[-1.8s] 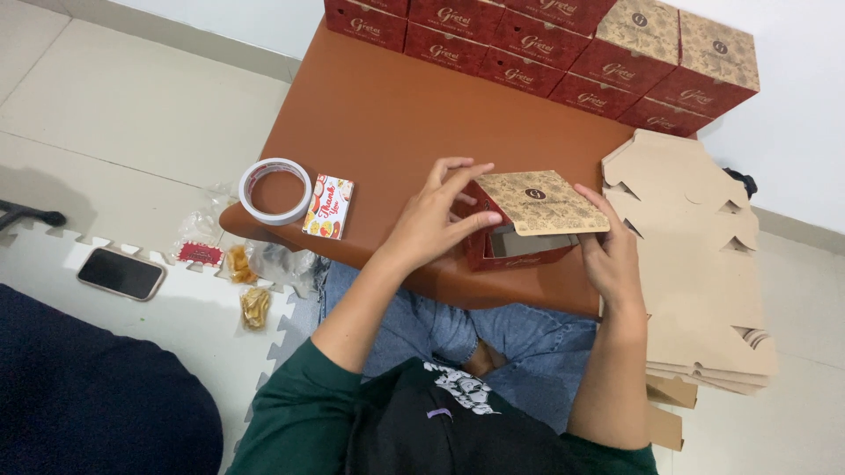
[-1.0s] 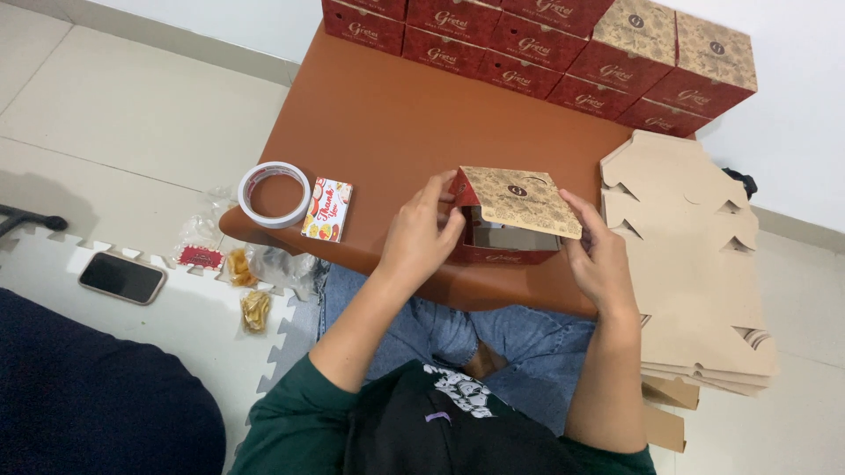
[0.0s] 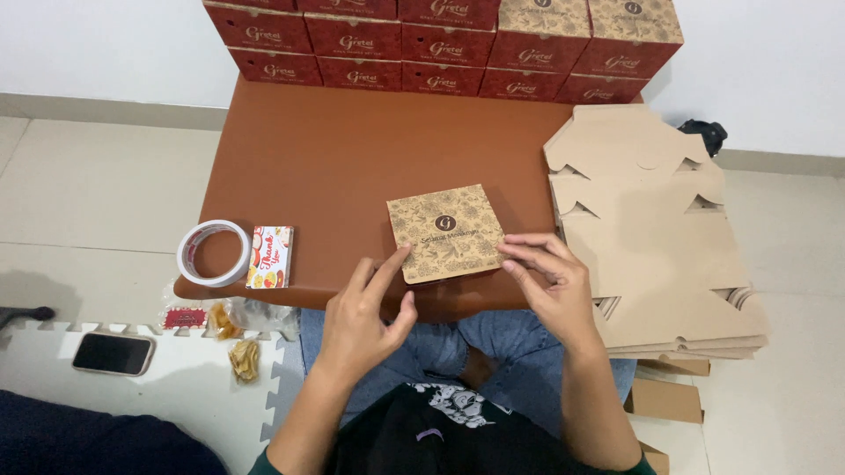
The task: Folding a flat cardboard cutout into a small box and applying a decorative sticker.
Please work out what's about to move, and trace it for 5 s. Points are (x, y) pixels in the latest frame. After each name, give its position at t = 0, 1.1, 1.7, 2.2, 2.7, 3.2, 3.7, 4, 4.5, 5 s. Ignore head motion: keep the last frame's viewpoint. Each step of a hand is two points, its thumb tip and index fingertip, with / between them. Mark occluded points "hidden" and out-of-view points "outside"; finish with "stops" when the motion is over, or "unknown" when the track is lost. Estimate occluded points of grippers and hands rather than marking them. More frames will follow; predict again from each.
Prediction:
left hand: (411, 295)/(410, 250) (405, 276)/(412, 264) (407, 273)/(412, 263) (405, 278)/(412, 270) (400, 273)/(410, 264) (406, 276)/(411, 271) (410, 274)/(395, 243) (410, 270)/(409, 243) (420, 272)/(413, 247) (414, 268)/(392, 221)
right hand: (504, 261)/(501, 243) (499, 261)/(500, 253) (504, 256)/(499, 253) (506, 254)/(502, 252) (510, 254)/(501, 252) (511, 258)/(499, 257) (491, 261)/(497, 254) (490, 260)/(494, 252) (485, 264)/(483, 242) (457, 265)/(453, 250)

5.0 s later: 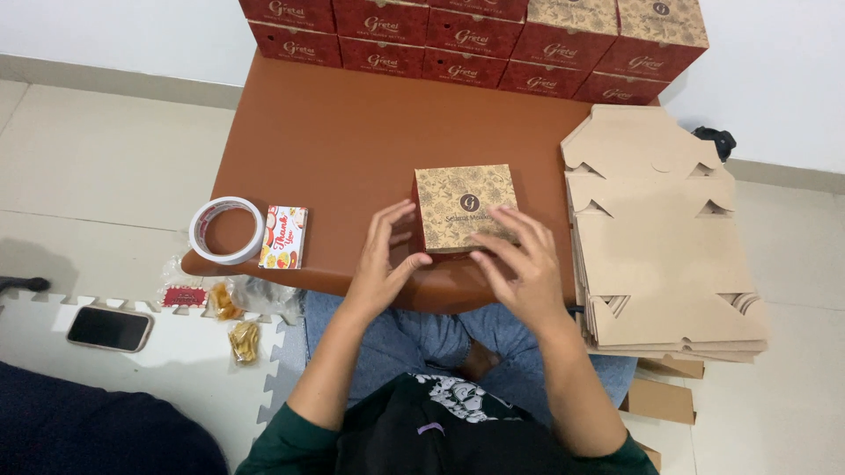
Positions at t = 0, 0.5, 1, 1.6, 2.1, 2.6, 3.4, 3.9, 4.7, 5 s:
red cardboard box with floral tan lid: (466, 208) (476, 209) (491, 207) (494, 206) (495, 208) (494, 207) (492, 204) (484, 207) stops
left hand: (432, 253)/(412, 206) (430, 261)/(406, 214) (478, 275)/(425, 184) (479, 273)/(428, 186) (478, 274)/(435, 184) (477, 274)/(437, 186) (459, 262)/(444, 193) (439, 248)/(450, 244) (444, 245)/(439, 214) (448, 244)/(420, 194)
right hand: (475, 253)/(472, 237) (448, 258)/(443, 247) (474, 252)/(476, 247) (481, 245)/(478, 250) (477, 258)/(478, 257) (475, 249)/(476, 241) (544, 240)/(539, 212) (531, 245)/(525, 241) (524, 252)/(526, 236) (513, 253)/(522, 236)

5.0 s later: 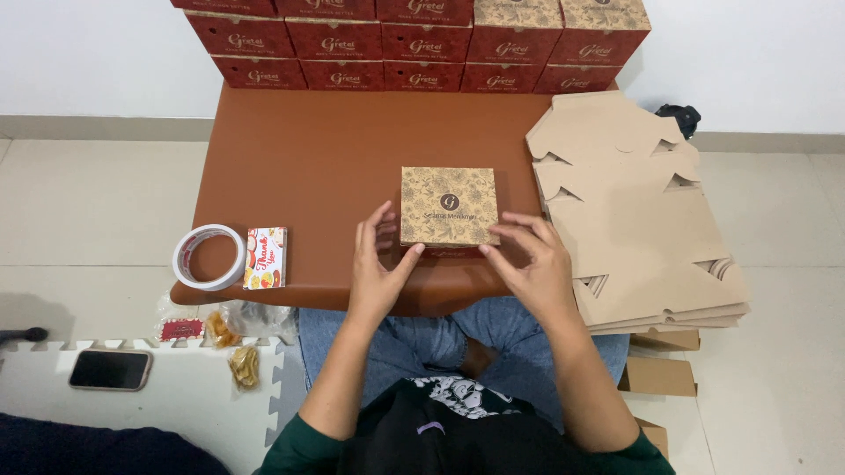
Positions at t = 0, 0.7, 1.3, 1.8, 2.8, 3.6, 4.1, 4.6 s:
red cardboard box with floral tan lid: (449, 212) (444, 206) (449, 228) (460, 213) (473, 223) (465, 225) (466, 228) (494, 192)
left hand: (422, 248)/(390, 204) (432, 255)/(400, 200) (423, 247)/(390, 192) (429, 221)/(404, 183) (424, 236)/(428, 195) (417, 261)/(425, 248) (420, 265)/(422, 259) (439, 234)/(447, 219)
right hand: (484, 249)/(491, 232) (470, 212)/(473, 208) (471, 214)/(483, 219) (511, 195)/(533, 164) (513, 247)/(522, 199) (513, 263)/(505, 258) (510, 269)/(506, 258) (549, 246)/(541, 232)

